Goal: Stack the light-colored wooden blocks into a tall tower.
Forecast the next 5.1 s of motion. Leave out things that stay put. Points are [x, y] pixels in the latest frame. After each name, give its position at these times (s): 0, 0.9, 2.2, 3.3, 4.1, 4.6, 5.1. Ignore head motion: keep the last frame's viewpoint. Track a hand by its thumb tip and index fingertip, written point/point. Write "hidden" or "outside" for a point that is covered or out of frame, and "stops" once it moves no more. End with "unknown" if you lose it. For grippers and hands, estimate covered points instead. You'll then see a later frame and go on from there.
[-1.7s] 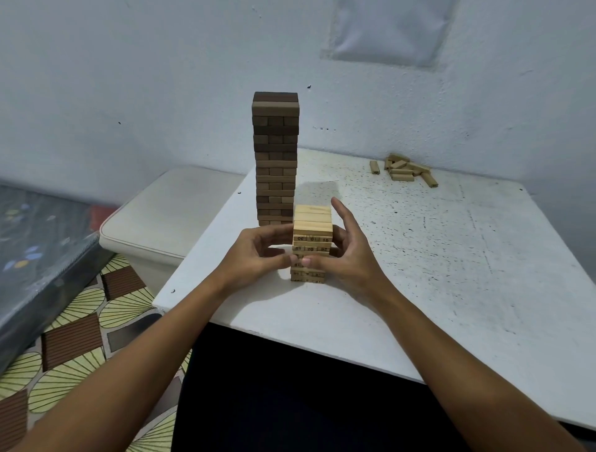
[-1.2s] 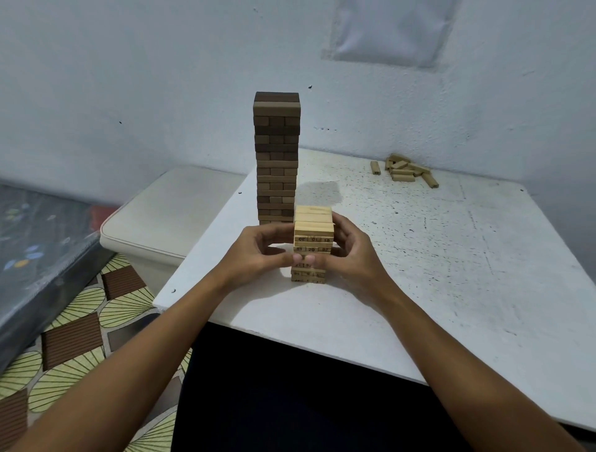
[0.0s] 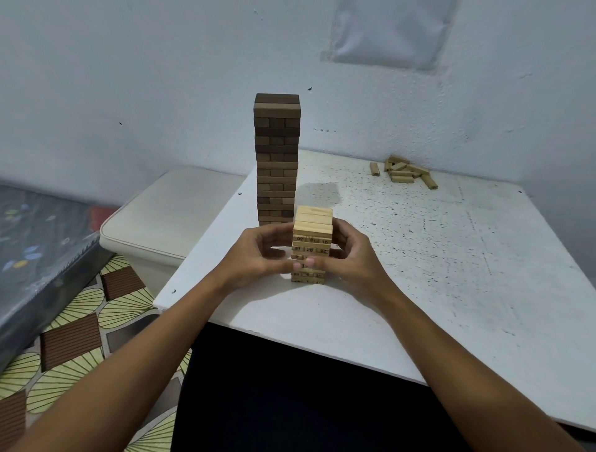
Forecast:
left hand: [300, 264]/[299, 228] [298, 267]/[296, 233] [299, 260]/[293, 221] [301, 263]/[295, 224] [299, 258]/[302, 230] [287, 238]/[289, 214] [355, 198]/[349, 172]
right hand: [307, 263]/[315, 223] [312, 268]/[331, 214] [314, 269]/[332, 215] [313, 269]/[332, 207] [313, 267]/[331, 206] [333, 256]/[338, 207] [399, 215]/[398, 192]

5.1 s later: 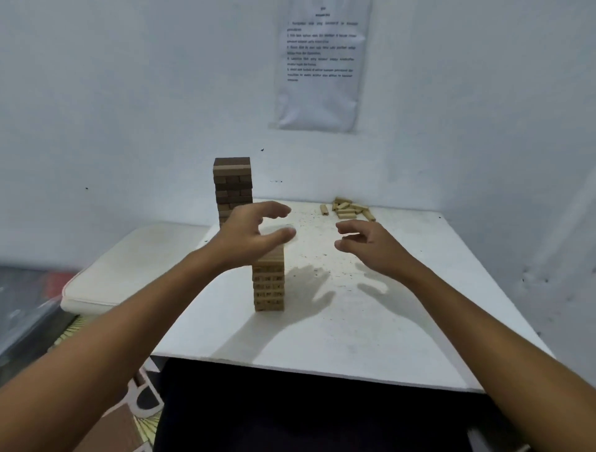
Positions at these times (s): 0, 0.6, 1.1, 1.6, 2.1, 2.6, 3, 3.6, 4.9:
set of three light wooden blocks: hidden hidden hidden hidden [369, 221] [378, 241] [381, 272] [356, 309] [348, 320]
left hand: [295, 230]/[291, 212] [387, 231]/[384, 214] [356, 210]/[354, 203] [359, 226]/[357, 212] [354, 226]/[353, 222] [380, 250]/[371, 248] [370, 282]/[363, 290] [351, 332]/[361, 309] [348, 334]/[341, 305]
right hand: [335, 241]/[334, 224] [393, 233]/[392, 218] [375, 209]/[375, 200] [367, 223]/[364, 217] [375, 230]/[369, 222] [387, 252]/[384, 259] [390, 286]/[382, 283] [364, 319]/[357, 317] [356, 336]/[352, 288]

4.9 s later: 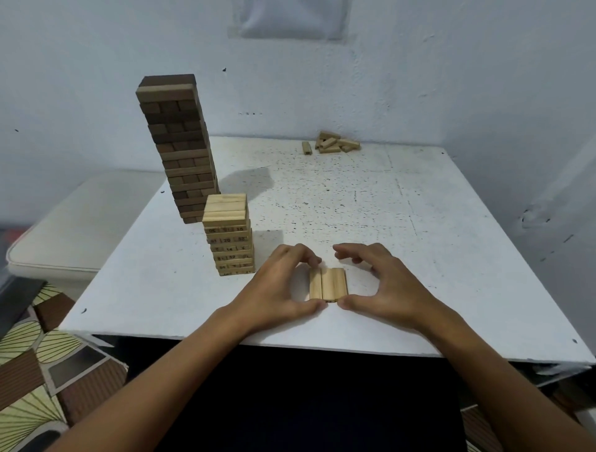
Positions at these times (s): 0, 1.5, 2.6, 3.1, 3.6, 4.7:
set of three light wooden blocks: [328, 284] [238, 184] [223, 201] stops
left hand: [328, 302]/[319, 267] [241, 200]/[221, 163] [223, 215]/[205, 182] [221, 213]/[209, 184] [214, 222]/[213, 172] [218, 227]/[214, 177]
right hand: [337, 302]/[333, 247] [247, 206]/[241, 136] [227, 217]/[217, 160] [228, 218]/[217, 161] [245, 198]/[228, 154] [233, 230]/[237, 153]

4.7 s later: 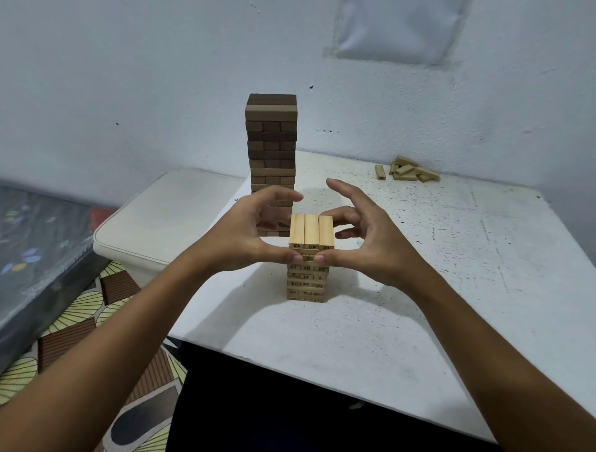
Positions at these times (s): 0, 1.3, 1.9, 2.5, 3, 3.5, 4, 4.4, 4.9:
light wooden block tower: [308, 270] [309, 270] [309, 270] [309, 268] [315, 268] [340, 269] [386, 272] [426, 279] [478, 290]
set of three light wooden blocks: [312, 230] [312, 230] [311, 230] [312, 230] [319, 230] [344, 231] [395, 236] [439, 242] [500, 255]
left hand: [305, 256]/[302, 200] [309, 248]/[307, 199] [298, 306]/[293, 225] [300, 300]/[301, 244] [304, 298]/[307, 243] [326, 300]/[330, 242] [372, 303]/[374, 246] [411, 308]/[412, 253] [453, 317]/[466, 264]
right hand: [314, 257]/[330, 180] [315, 252]/[330, 178] [320, 304]/[345, 208] [310, 303]/[334, 217] [315, 302]/[337, 222] [339, 303]/[361, 225] [381, 308]/[410, 231] [418, 313]/[453, 240] [467, 324]/[509, 255]

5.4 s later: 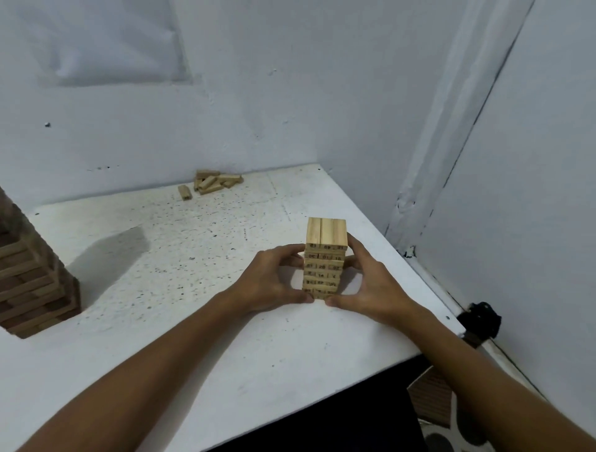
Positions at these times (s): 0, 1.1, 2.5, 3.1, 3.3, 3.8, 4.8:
light wooden block tower: [324, 267] [371, 270] [377, 263] stops
set of three light wooden blocks: [327, 232] [379, 235] stops
left hand: [314, 298]/[310, 246] [356, 298]/[357, 247] [223, 329]/[219, 296] [194, 241]/[191, 226] [199, 215]/[195, 203] [213, 197]/[209, 177] [207, 201]/[205, 217]
right hand: [324, 300]/[336, 231] [368, 302]/[386, 232] [262, 314]/[253, 297] [215, 224]/[211, 212] [218, 201]/[215, 190] [219, 190]/[221, 175] [232, 194]/[226, 189]

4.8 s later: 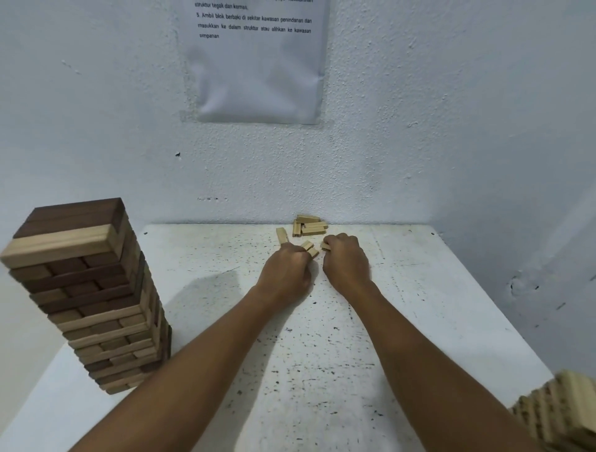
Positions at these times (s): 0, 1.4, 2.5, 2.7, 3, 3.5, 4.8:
set of three light wooden blocks: [311, 249] [300, 432] outside outside outside outside outside
left hand: [310, 259]/[302, 273] [305, 451]/outside outside/[304, 434] outside/[304, 440] outside/[301, 411] outside/[314, 406] outside/[271, 407]
right hand: [334, 251]/[326, 242] [321, 419]/[319, 417] outside/[300, 431] outside/[301, 432] [344, 449]/[315, 413] outside/[316, 449] [318, 445]/[324, 379]

